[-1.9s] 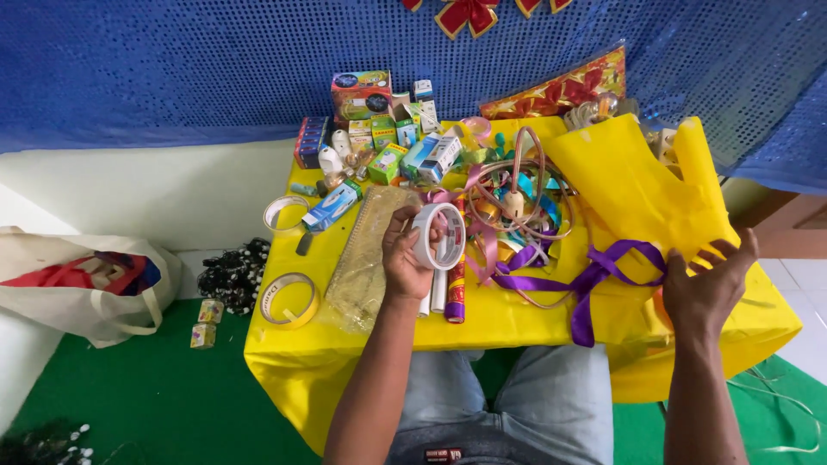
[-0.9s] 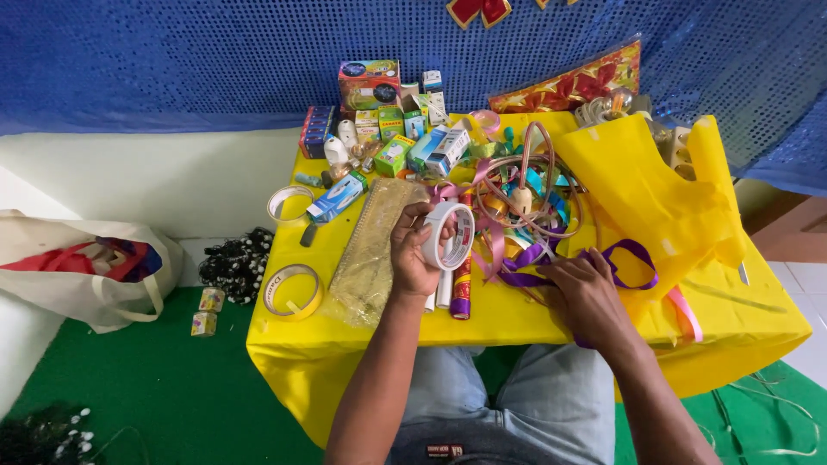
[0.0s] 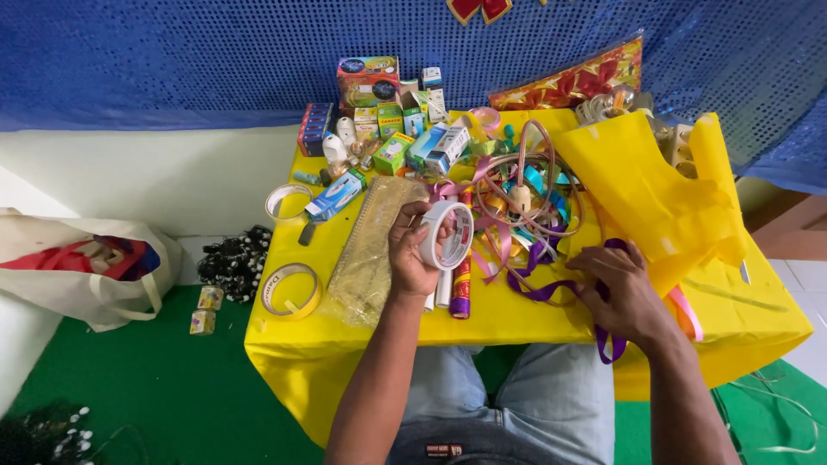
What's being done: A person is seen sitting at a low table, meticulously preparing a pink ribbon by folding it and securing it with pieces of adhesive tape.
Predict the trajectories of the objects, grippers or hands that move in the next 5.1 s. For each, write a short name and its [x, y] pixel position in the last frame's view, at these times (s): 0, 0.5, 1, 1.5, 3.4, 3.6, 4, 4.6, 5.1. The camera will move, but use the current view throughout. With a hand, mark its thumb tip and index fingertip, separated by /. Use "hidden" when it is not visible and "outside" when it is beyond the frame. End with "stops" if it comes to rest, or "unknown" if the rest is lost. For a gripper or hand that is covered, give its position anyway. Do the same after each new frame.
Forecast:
white tape roll: [447, 235] [436, 233] [429, 234] [431, 234] [473, 234] [478, 242] [476, 246] [481, 245] [501, 262]
metal cutter blade: [746, 273] [746, 273] [746, 273] [746, 273] [748, 228] [648, 248] [568, 262] [551, 256] [544, 254]
purple satin ribbon: [597, 287] [608, 267] [606, 269] [611, 268] [589, 274] stops
left hand: [424, 233]/[427, 207] [405, 224]/[406, 205] [398, 225]/[397, 206] [397, 226]/[399, 205] [468, 248]/[469, 213] [469, 247]/[476, 216] [469, 248]/[476, 223] [477, 248]/[482, 227] [499, 258]/[517, 237]
right hand: [585, 292]/[573, 267] [529, 269]/[531, 253] [526, 268]/[529, 264] [534, 274]/[536, 268] [767, 259]/[761, 254] [683, 256]/[700, 245] [589, 287]/[587, 263] [565, 275]/[578, 229] [562, 272]/[557, 277]

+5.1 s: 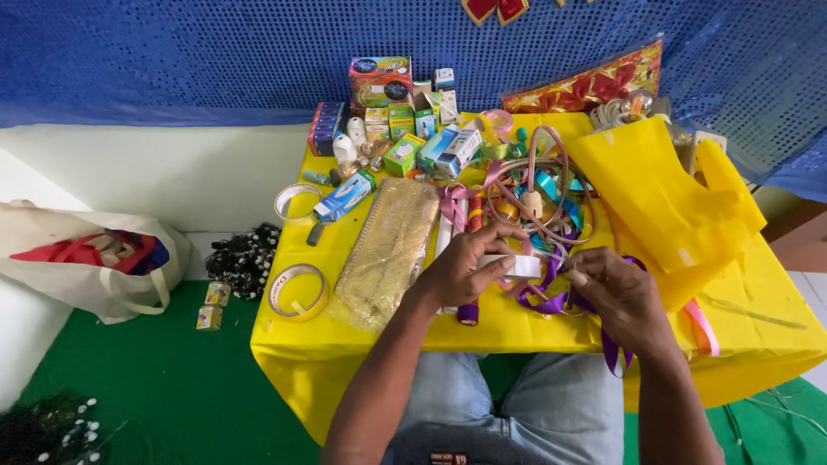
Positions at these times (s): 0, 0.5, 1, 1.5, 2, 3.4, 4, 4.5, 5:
white tape roll: [512, 266] [513, 285] [512, 285] [515, 282] [516, 273] [517, 285] stops
metal cutter blade: [556, 258] [533, 325] [529, 326] [526, 324] [525, 319] hidden hidden [529, 294] [525, 293]
left hand: [510, 262]/[529, 241] [512, 245]/[525, 242] [514, 274]/[508, 269] [515, 276]/[513, 269] [517, 288]/[511, 261] [521, 283]/[526, 269] [514, 275]/[520, 269] [516, 282]/[523, 272] [515, 292]/[517, 274]
right hand: [573, 276]/[568, 281] [532, 307]/[527, 312] [527, 310]/[522, 312] [525, 305]/[520, 307] [528, 298]/[520, 299] [540, 277]/[528, 273] [533, 287]/[525, 278] [534, 299]/[537, 279] [532, 302]/[530, 293]

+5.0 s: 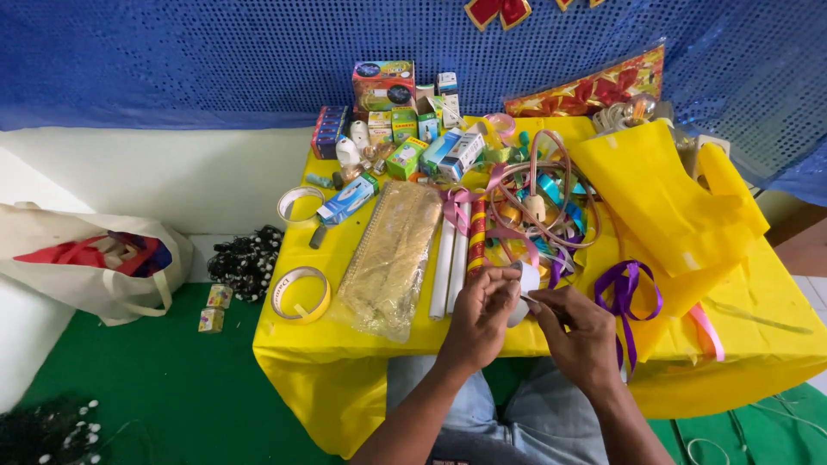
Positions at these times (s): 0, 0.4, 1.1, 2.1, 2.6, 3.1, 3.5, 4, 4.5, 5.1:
white tape roll: [521, 291] [521, 282] [521, 291] [527, 288] [527, 292] [523, 290] [527, 283] [504, 259] [456, 227] [371, 225]
metal cutter blade: [529, 298] [529, 299] [526, 306] [543, 314] [542, 313] [540, 311] [550, 304] [571, 283] [668, 285] [746, 284]
left hand: [519, 297]/[521, 279] [527, 305]/[522, 283] [540, 308]/[527, 287] [541, 312]/[526, 282] [539, 324]/[526, 288] [531, 315]/[522, 281] [536, 316]/[525, 278] [516, 292]/[501, 254] [467, 256]/[458, 217] [386, 250]/[385, 220]
right hand: [535, 307]/[533, 298] [533, 318]/[537, 294] [541, 319]/[540, 310] [549, 322]/[539, 330] [553, 320]/[544, 328] [546, 320]/[532, 319] [545, 323]/[533, 327] [579, 304]/[567, 308] [689, 307]/[696, 301] [760, 289]/[765, 301]

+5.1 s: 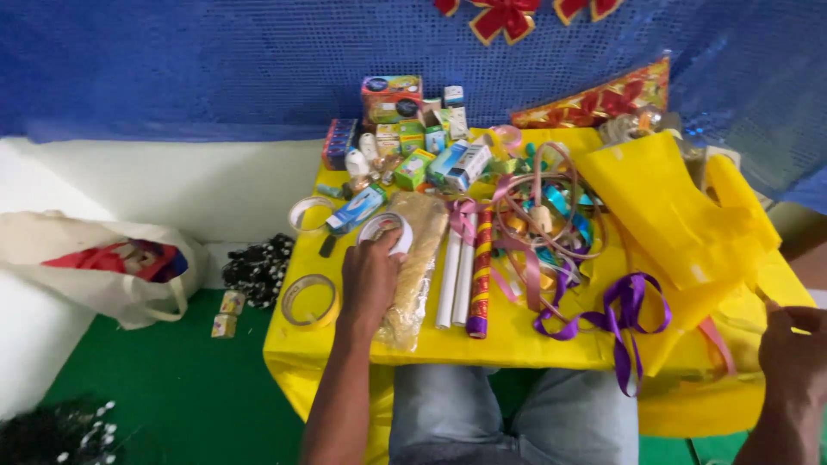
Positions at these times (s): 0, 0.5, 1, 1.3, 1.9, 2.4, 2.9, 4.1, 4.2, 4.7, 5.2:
metal cutter blade: [768, 304] [744, 318] stops
pink satin ribbon: [463, 218] [463, 218] [463, 218] [463, 218] [463, 218] [463, 218] [479, 217] [492, 190] [519, 145] [569, 186] [564, 211]
small piece of white tape: hidden hidden [517, 273] [524, 277] [524, 289] [525, 292] [600, 282] [537, 297] [538, 297] [564, 293] [570, 290]
left hand: [399, 261]/[399, 231] [388, 274]/[398, 246] [518, 283]/[507, 269] [528, 284]/[517, 266] [525, 295]/[514, 276] [524, 300]/[513, 281] [493, 249]/[485, 248] [477, 152]/[474, 146] [487, 142]/[483, 138] [531, 148]/[525, 140] [535, 162]/[530, 160]
right hand: [782, 308]/[788, 321] [766, 322]/[774, 330] [642, 283]/[646, 280] [538, 281]/[531, 277] [532, 292]/[527, 294] [537, 296]/[532, 302] [612, 285]/[602, 287] [543, 296]/[536, 300] [545, 296]/[537, 301] [575, 288]/[562, 303] [580, 287]/[569, 304]

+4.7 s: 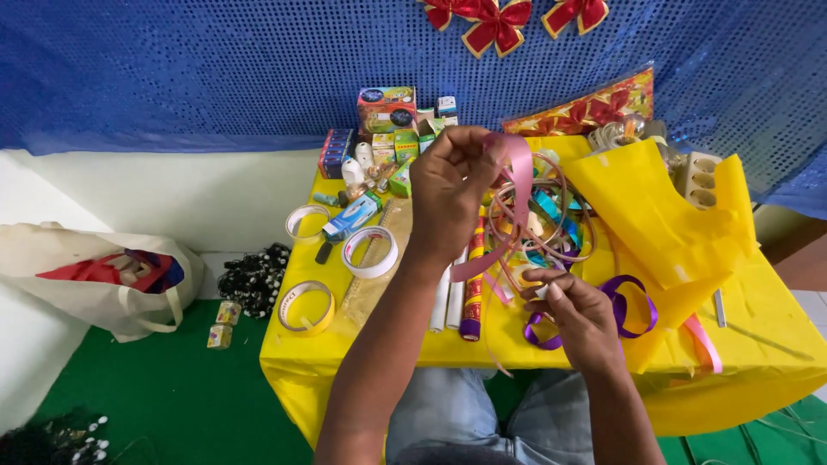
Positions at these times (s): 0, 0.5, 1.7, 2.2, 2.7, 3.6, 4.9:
pink satin ribbon: [519, 187] [524, 211] [534, 270] [533, 250] [534, 263] [481, 239] [482, 239]
small piece of white tape: [544, 292] [550, 288] [627, 285] [650, 286] [613, 289] [550, 236] [536, 274]
left hand: [502, 151]/[497, 144] [510, 165]/[506, 163] [467, 189]/[505, 216] [436, 177]/[469, 194] [488, 202]/[460, 206] [549, 286]/[531, 268] [513, 258]/[509, 255]
right hand: [554, 287]/[542, 301] [559, 285]/[549, 302] [639, 285]/[634, 296] [663, 286]/[655, 297] [627, 290]/[617, 299] [564, 230]/[554, 241] [539, 280]/[545, 278]

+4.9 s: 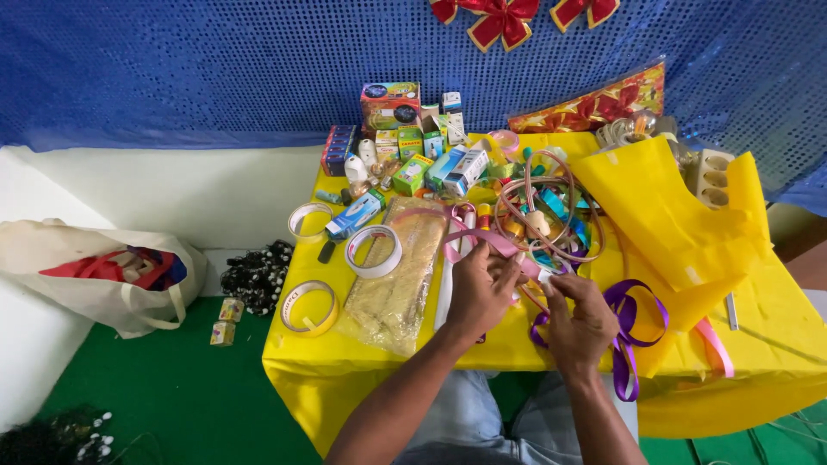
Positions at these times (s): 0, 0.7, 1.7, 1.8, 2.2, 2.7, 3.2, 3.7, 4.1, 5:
pink satin ribbon: [488, 240] [492, 242] [489, 248] [489, 247] [489, 252] [489, 255] [489, 254] [489, 263] [487, 264] [499, 238]
left hand: [521, 260]/[516, 257] [521, 263]/[515, 260] [526, 266]/[522, 264] [526, 267]/[522, 265] [534, 272]/[525, 268] [537, 274]/[532, 270] [538, 274]/[531, 271] [552, 284]/[545, 282] [552, 284]/[545, 283] [516, 248]/[511, 246]
right hand: [547, 282]/[554, 281] [549, 286]/[551, 285] [549, 286]/[547, 284] [549, 286]/[547, 284] [548, 286]/[545, 283] [549, 287]/[546, 282] [566, 286]/[555, 279] [555, 287]/[550, 286] [556, 286]/[548, 298] [559, 284]/[549, 301]

